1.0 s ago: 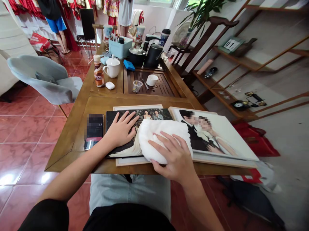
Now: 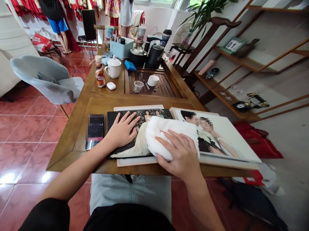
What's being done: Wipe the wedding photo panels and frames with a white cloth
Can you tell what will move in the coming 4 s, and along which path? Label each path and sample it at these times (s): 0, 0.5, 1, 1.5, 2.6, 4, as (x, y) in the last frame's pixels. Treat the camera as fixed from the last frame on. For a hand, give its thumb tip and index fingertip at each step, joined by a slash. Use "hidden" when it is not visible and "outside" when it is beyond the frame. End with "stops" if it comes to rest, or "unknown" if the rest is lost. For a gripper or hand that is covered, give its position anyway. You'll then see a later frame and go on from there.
white folded cloth: (172, 137) (167, 141) (172, 137) (168, 139) (166, 126) (172, 138)
right hand: (157, 151)/(155, 139) (156, 155)/(152, 141) (158, 151)/(155, 139) (155, 153)/(152, 140) (152, 133)/(151, 123) (156, 151)/(156, 139)

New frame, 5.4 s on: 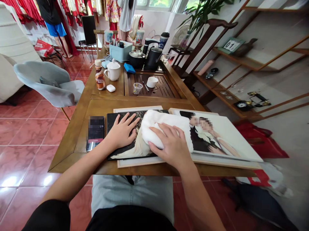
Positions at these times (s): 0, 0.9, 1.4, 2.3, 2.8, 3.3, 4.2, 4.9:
white folded cloth: (167, 131) (168, 139) (168, 139) (168, 134) (164, 128) (168, 136) (170, 137) (164, 140)
left hand: (135, 130)/(139, 119) (133, 126)/(128, 112) (133, 125)/(128, 112) (136, 128)/(130, 113) stops
right hand: (150, 140)/(150, 129) (152, 153)/(151, 140) (153, 153)/(151, 140) (150, 146)/(148, 133) (147, 138)/(145, 125) (152, 149)/(149, 135) (153, 149)/(150, 135) (146, 154)/(143, 140)

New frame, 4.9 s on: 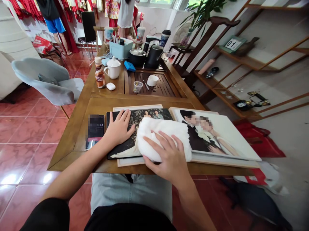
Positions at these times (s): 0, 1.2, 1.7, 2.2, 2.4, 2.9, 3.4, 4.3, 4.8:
white folded cloth: (164, 139) (170, 138) (162, 140) (176, 139) (174, 133) (168, 121) (176, 139) (164, 129) (164, 136)
right hand: (146, 153)/(143, 138) (155, 150)/(152, 137) (144, 155)/(141, 140) (159, 150)/(158, 138) (156, 143)/(155, 132) (152, 127)/(152, 117) (158, 151)/(156, 138) (146, 138)/(145, 126) (147, 147)/(144, 134)

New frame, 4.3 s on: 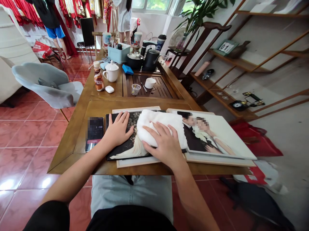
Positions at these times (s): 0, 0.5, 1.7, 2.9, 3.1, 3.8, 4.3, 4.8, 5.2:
white folded cloth: (161, 130) (162, 136) (160, 141) (155, 144) (159, 143) (152, 144) (173, 141) (157, 144) (173, 141)
right hand: (145, 139)/(143, 128) (145, 148)/(143, 136) (143, 155)/(140, 142) (137, 159)/(134, 144) (143, 157)/(140, 143) (133, 161)/(131, 145) (155, 151)/(154, 140) (141, 159)/(137, 145) (155, 150)/(155, 139)

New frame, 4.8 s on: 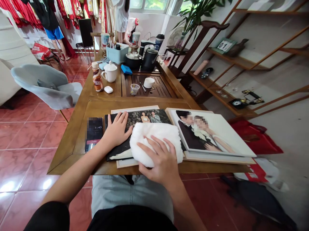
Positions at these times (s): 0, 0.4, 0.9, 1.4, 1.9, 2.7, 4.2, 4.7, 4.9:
white folded cloth: (156, 144) (172, 140) (165, 124) (169, 139) (158, 127) (159, 134) (158, 136) (155, 126) (158, 128)
right hand: (140, 158)/(137, 145) (155, 150)/(154, 139) (148, 130)/(148, 121) (152, 151)/(150, 139) (141, 137)/(139, 126) (143, 144)/(140, 134) (142, 149)/(138, 137) (139, 136)/(137, 125) (141, 139)/(139, 128)

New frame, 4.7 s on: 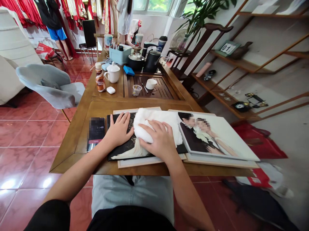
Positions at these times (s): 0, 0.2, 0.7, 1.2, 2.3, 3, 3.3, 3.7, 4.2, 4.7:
white folded cloth: (157, 127) (159, 129) (164, 132) (169, 137) (173, 139) (175, 136) (175, 136) (172, 129) (170, 136) (162, 140)
right hand: (140, 137)/(139, 126) (143, 139)/(141, 129) (148, 141)/(146, 130) (150, 146)/(149, 135) (155, 147)/(155, 136) (156, 143)/(157, 132) (157, 142)/(157, 132) (153, 134)/(155, 125) (152, 145)/(151, 134) (146, 152)/(143, 140)

